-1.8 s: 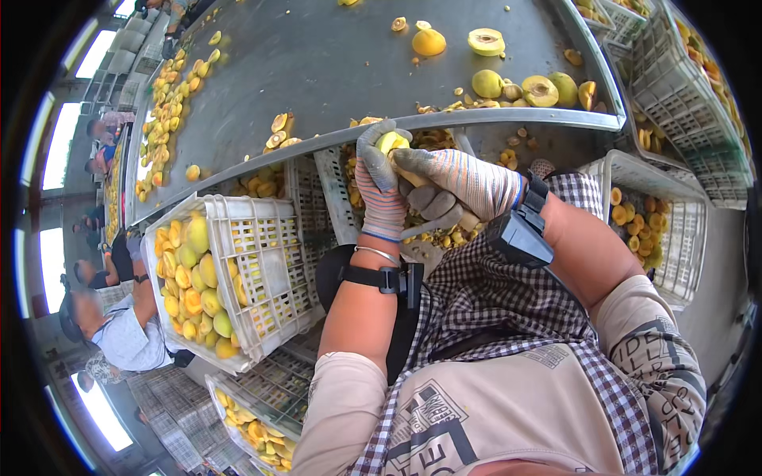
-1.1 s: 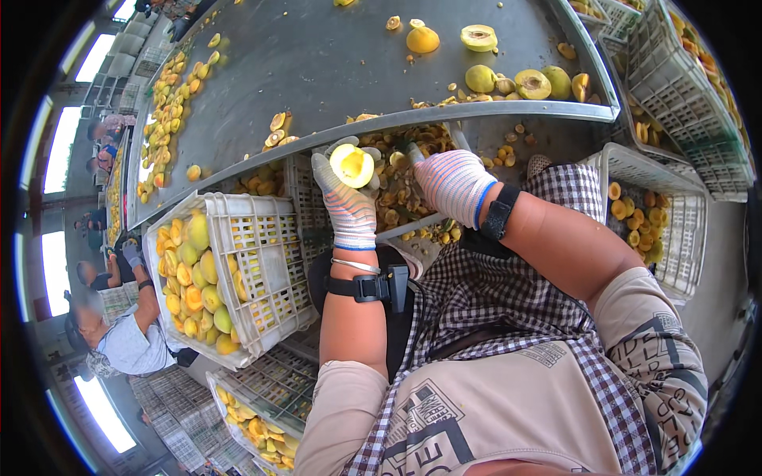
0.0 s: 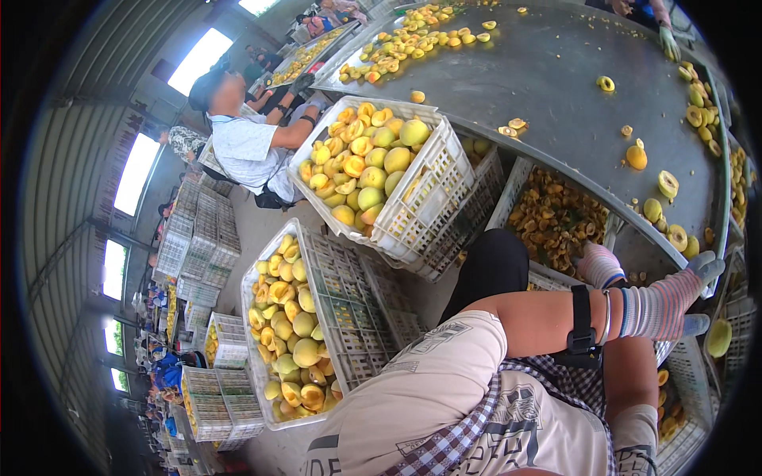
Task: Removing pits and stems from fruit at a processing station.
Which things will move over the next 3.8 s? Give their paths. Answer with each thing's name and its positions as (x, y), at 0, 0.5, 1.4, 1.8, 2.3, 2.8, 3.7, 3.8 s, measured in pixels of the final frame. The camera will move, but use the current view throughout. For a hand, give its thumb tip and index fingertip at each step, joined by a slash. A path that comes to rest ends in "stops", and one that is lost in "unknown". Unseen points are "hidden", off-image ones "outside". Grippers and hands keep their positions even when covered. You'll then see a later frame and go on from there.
left hand: (700, 308)/(707, 261) (569, 242)/(578, 232) (573, 235)/(575, 228) (577, 235)/(579, 229) stops

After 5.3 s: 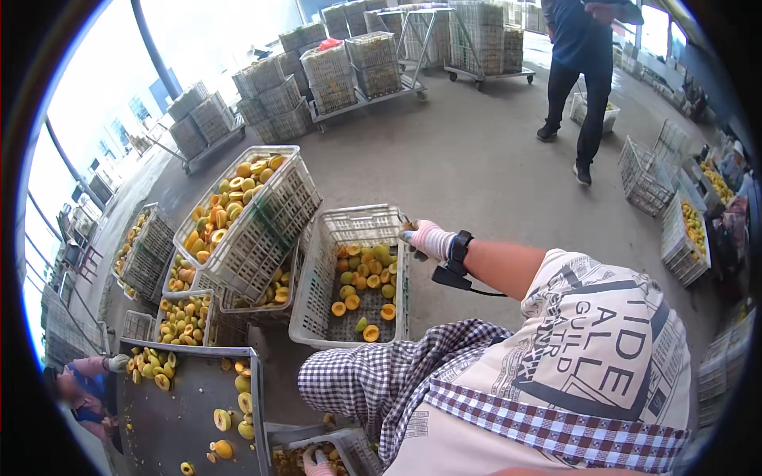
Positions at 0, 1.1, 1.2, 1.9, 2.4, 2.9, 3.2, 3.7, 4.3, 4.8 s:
wooden-handled pitting knife: (408, 226) (504, 255) (514, 249) (555, 263) (445, 238) (263, 418) (269, 417) (263, 400) (278, 472) outside
pale yellow peach half: (221, 419) (221, 419) (221, 419) (221, 419) (221, 419) (221, 419) (221, 419) (226, 416) outside outside
left hand: (318, 455)/(309, 452) (329, 447)/(324, 445) (327, 450)/(322, 448) (336, 452)/(326, 453) (323, 451)/(312, 451) (232, 417)/(212, 425) (236, 410)/(220, 412) (234, 416)/(218, 418) outside outside
right hand: (395, 236)/(400, 237) (497, 265)/(505, 268) (508, 257)/(516, 261) (549, 272)/(555, 274) (441, 250)/(446, 250) (234, 411)/(249, 418) (250, 416)/(249, 417) (250, 395)/(237, 394) outside/(277, 471) outside

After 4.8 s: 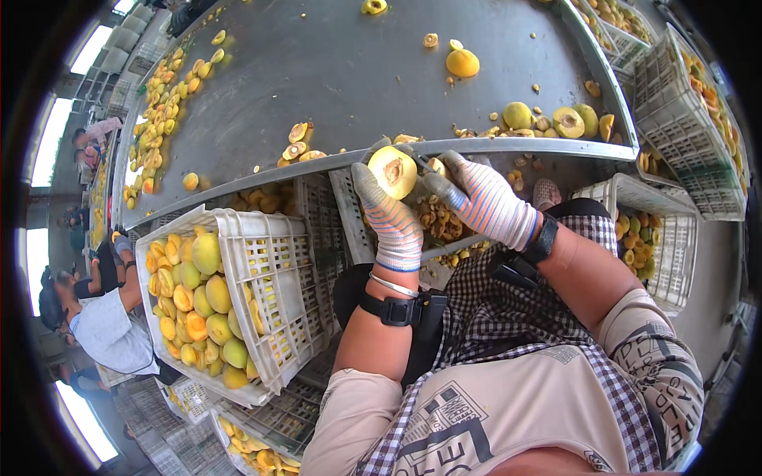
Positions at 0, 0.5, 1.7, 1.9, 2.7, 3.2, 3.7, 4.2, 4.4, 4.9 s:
wooden-handled pitting knife: (433, 165) (431, 170) (422, 179) (421, 179) (421, 188) (420, 186) (426, 187) (441, 185) hidden hidden
pale yellow peach half: (392, 171) (404, 174) (413, 169) (412, 168) (422, 173) (422, 170) (425, 173) (381, 188) (423, 165) hidden
left hand: (355, 165)/(387, 145) (376, 167)/(393, 147) (385, 162)/(408, 152) (390, 169)/(407, 152) (391, 156)/(421, 155) (389, 156)/(421, 154) (398, 160)/(422, 154) (351, 174)/(368, 159) (402, 156)/(404, 145) (466, 174)/(449, 161)
right hand: (432, 180)/(437, 164) (424, 182)/(433, 174) (415, 190)/(427, 189) (414, 194)/(427, 189) (416, 203)/(423, 198) (415, 206)/(425, 204) (415, 206)/(429, 203) (456, 214)/(457, 200) (449, 221)/(452, 213) (453, 202)/(456, 186)

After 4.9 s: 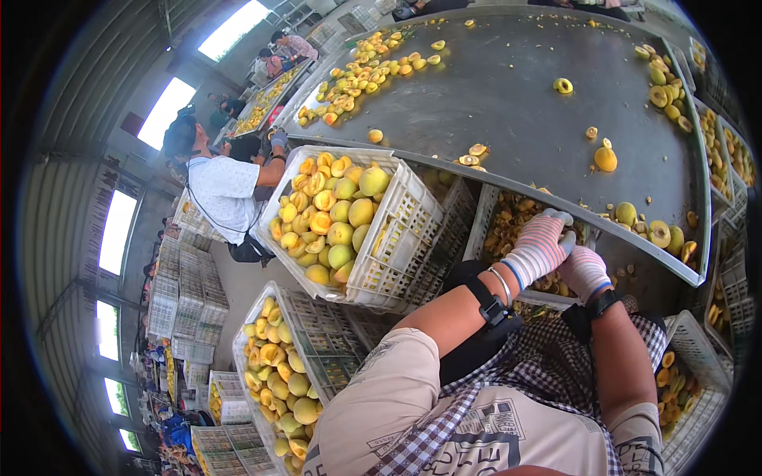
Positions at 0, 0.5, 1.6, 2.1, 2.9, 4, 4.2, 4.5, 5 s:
left hand: (575, 237)/(568, 224) (560, 239)/(559, 236) (568, 238)/(568, 238) (567, 240)/(564, 237) (568, 231)/(564, 217) (562, 214)/(546, 166) (569, 219)/(556, 170) (568, 226)/(560, 176) (571, 234)/(569, 185)
right hand: (557, 261)/(565, 252) (559, 259)/(571, 254) (565, 262)/(575, 254) (565, 263)/(576, 255) (555, 263)/(567, 260) (560, 273)/(572, 267) (560, 273)/(572, 265) (562, 273)/(573, 269) (559, 275)/(568, 263)

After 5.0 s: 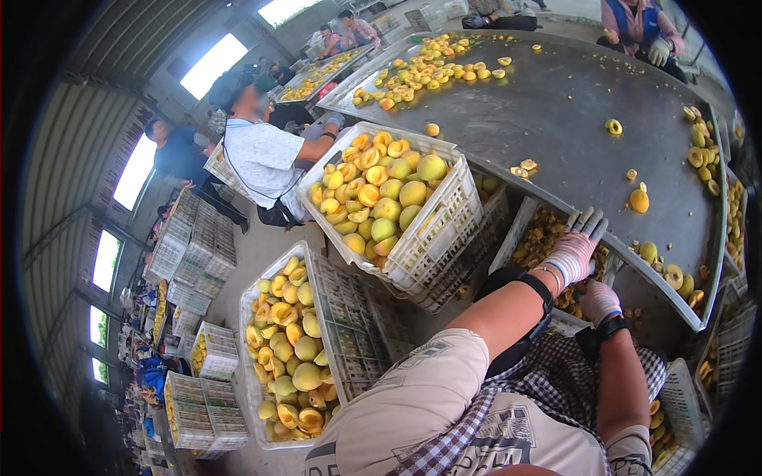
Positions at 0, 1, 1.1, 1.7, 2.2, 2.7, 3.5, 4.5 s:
orange peach half: (639, 201) (639, 201) (639, 201) (639, 201) (632, 204) (617, 214) (554, 239) (556, 253)
left hand: (596, 260)/(603, 216) (594, 256)/(598, 217) (595, 255)/(598, 216) (624, 217)/(621, 196) (628, 214)/(635, 194) (607, 213)/(614, 193) (568, 250)/(562, 233) (561, 249)/(561, 241)
right hand: (576, 296)/(586, 288) (576, 297)/(585, 289) (577, 296)/(585, 290) (580, 303)/(582, 296) (592, 301)/(595, 296) (593, 298)/(596, 293) (577, 284)/(588, 274) (575, 266)/(588, 274)

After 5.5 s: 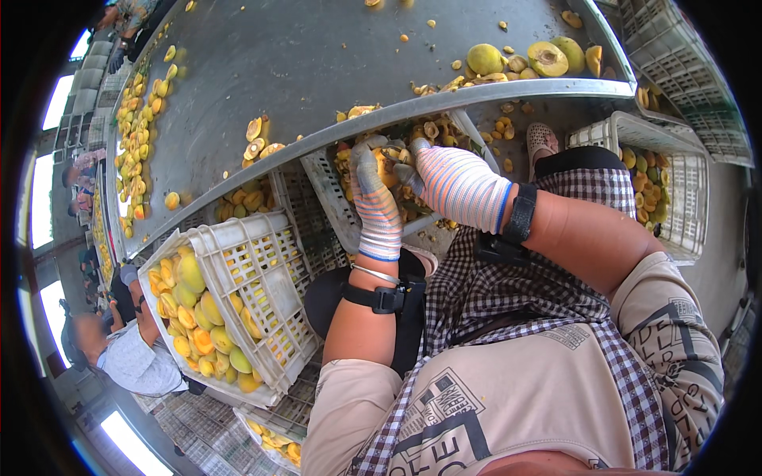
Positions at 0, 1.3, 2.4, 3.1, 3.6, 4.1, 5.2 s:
orange peach half: (383, 167) (388, 161) (389, 158) (393, 153) (377, 174) (652, 99) hidden
greenish peach half with pit: (548, 58) (548, 58) (548, 58) (548, 58) (548, 58) hidden (430, 106)
left hand: (372, 154)/(380, 140) (356, 143)/(377, 128) (367, 147)/(380, 137) (369, 146)/(382, 137) (348, 148)/(364, 145) (605, 78)/(576, 44) (451, 86)/(444, 70)
right hand: (410, 177)/(424, 160) (405, 178)/(415, 165) (388, 185)/(410, 196) (402, 187)/(414, 179) (458, 173)/(451, 156) (459, 192)/(448, 176) (453, 175)/(452, 161)

